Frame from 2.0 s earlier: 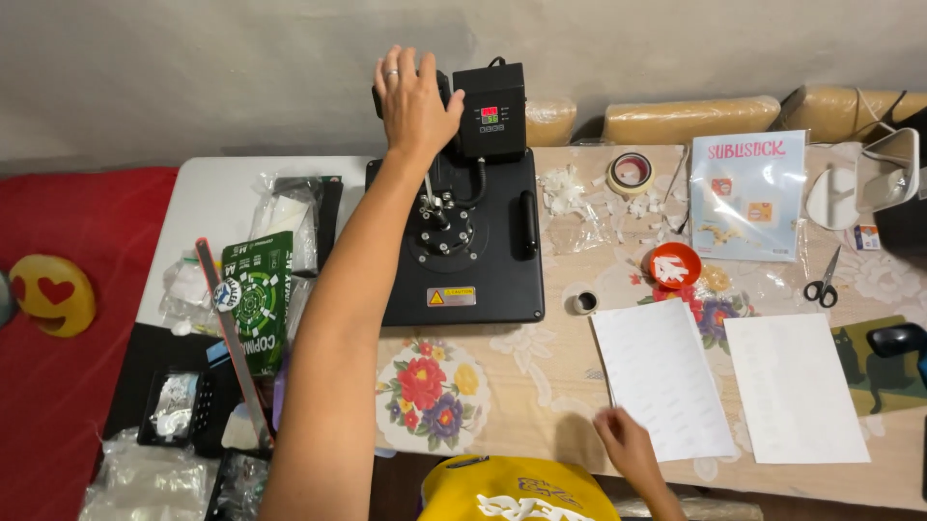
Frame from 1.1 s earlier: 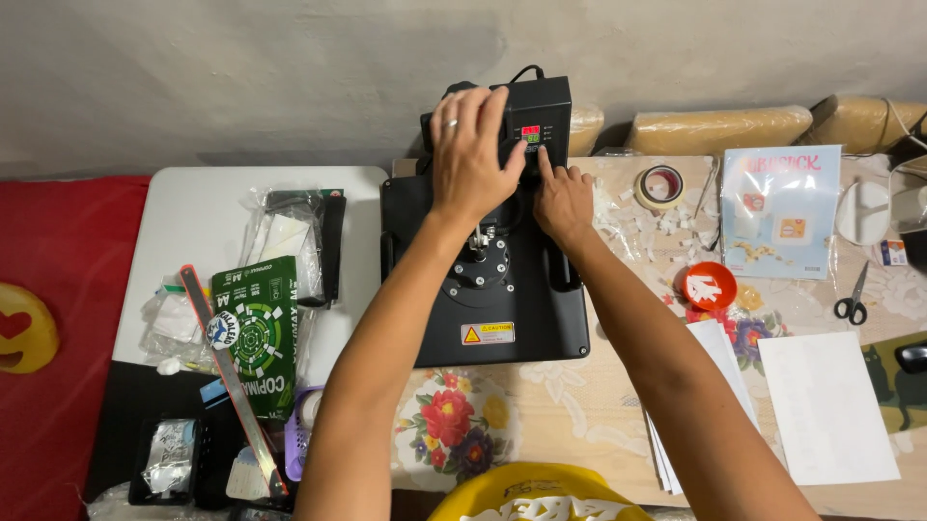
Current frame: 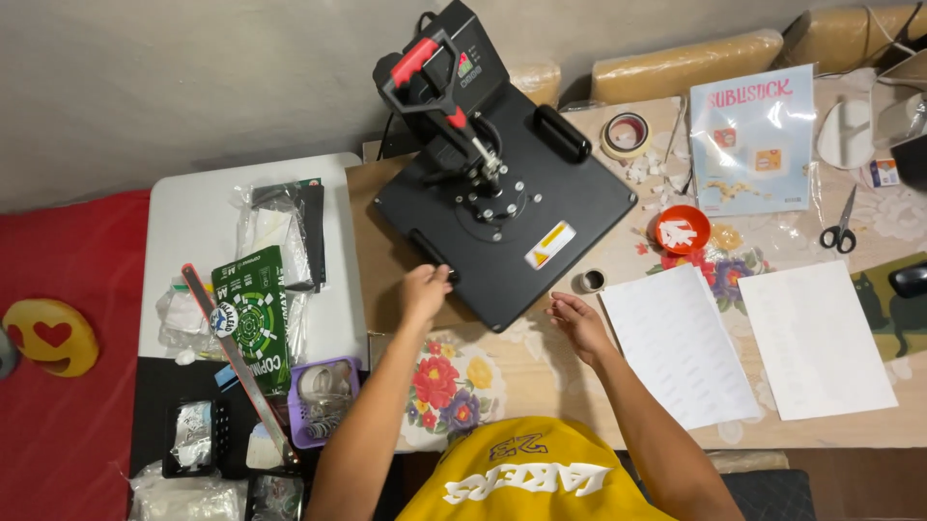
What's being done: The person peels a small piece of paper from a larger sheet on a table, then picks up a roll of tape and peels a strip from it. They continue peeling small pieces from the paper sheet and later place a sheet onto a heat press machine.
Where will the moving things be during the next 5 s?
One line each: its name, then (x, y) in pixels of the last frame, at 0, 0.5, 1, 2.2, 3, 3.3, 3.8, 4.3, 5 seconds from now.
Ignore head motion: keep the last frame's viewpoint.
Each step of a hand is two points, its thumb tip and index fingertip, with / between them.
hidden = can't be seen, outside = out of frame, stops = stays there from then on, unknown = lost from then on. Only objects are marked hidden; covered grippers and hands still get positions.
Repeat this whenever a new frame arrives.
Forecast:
black heat press swing-away top: (504, 205) (536, 155) (531, 170) stops
brown glossy Teflon sheet: (385, 253) (385, 253) (385, 253) (518, 417) (516, 398) stops
white sheet with purple print under its cover layer: hidden hidden hidden (438, 250) (440, 245) (442, 246) (442, 256) (460, 296) (454, 373)
left hand: (444, 267)/(434, 268) (549, 239)/(537, 229) (490, 281)/(478, 270) (452, 394)/(440, 386) (427, 298)/(409, 305) (418, 305)/(415, 316) (423, 310)/(412, 322) (424, 353)/(406, 354) (428, 394)/(424, 383)
right hand: (556, 301)/(552, 293) (548, 304)/(547, 305) (551, 311)/(549, 312) (617, 485)/(616, 488) (489, 291)/(502, 286) (497, 295)/(506, 292) (497, 299)/(504, 299) (502, 348)/(522, 340) (484, 408)/(498, 409)

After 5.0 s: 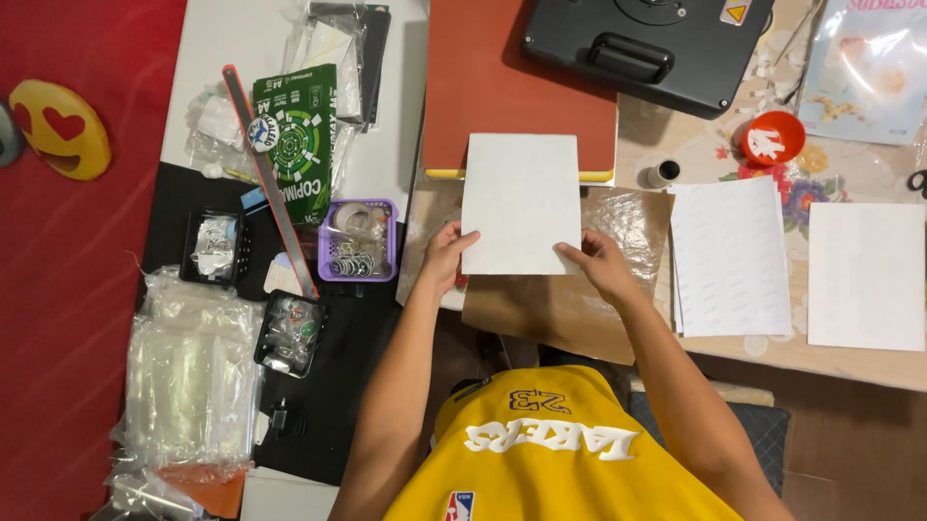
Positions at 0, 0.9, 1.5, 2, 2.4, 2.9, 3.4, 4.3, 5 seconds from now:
white sheet with purple print under its cover layer: (521, 204) (324, 277) (283, 369) (285, 373) (285, 398) (283, 424) (306, 435) (352, 478) (329, 496)
left hand: (481, 232)/(476, 224) (304, 349)/(279, 319) (281, 376)/(258, 339) (287, 354)/(265, 332) (285, 370)/(265, 339) (297, 368)/(271, 349) (330, 395)/(292, 349) (350, 419)/(346, 414) (313, 451)/(310, 445)
right hand: (548, 243)/(561, 248) (441, 323)/(445, 300) (324, 375)/(300, 354) (338, 403)/(320, 471) (348, 439)/(328, 517) outside outside outside outside

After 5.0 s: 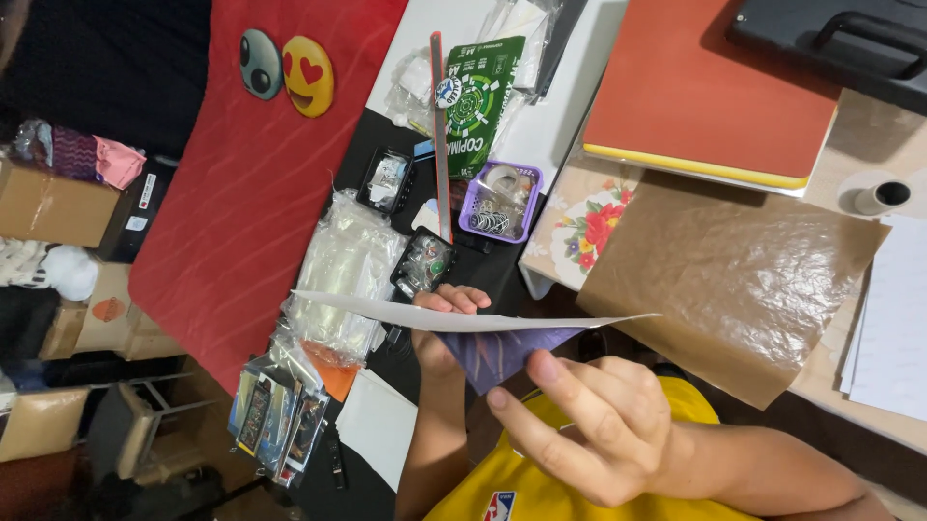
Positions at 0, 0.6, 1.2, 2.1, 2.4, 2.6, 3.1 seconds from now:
white sheet with purple print under its cover layer: (475, 321) (545, 267) (540, 263) (532, 280) (483, 225) (457, 230) (467, 302)
left hand: (450, 319)/(449, 313) (494, 317)/(488, 266) (507, 323)/(508, 280) (503, 313)/(501, 267) (466, 286)/(443, 239) (443, 284)/(423, 240) (398, 284)/(422, 250)
right hand: (528, 411)/(499, 397) (498, 329)/(518, 285) (509, 322)/(534, 281) (501, 357)/(521, 322) (526, 350)/(553, 317) (571, 308)/(612, 273) (613, 301)/(612, 303)

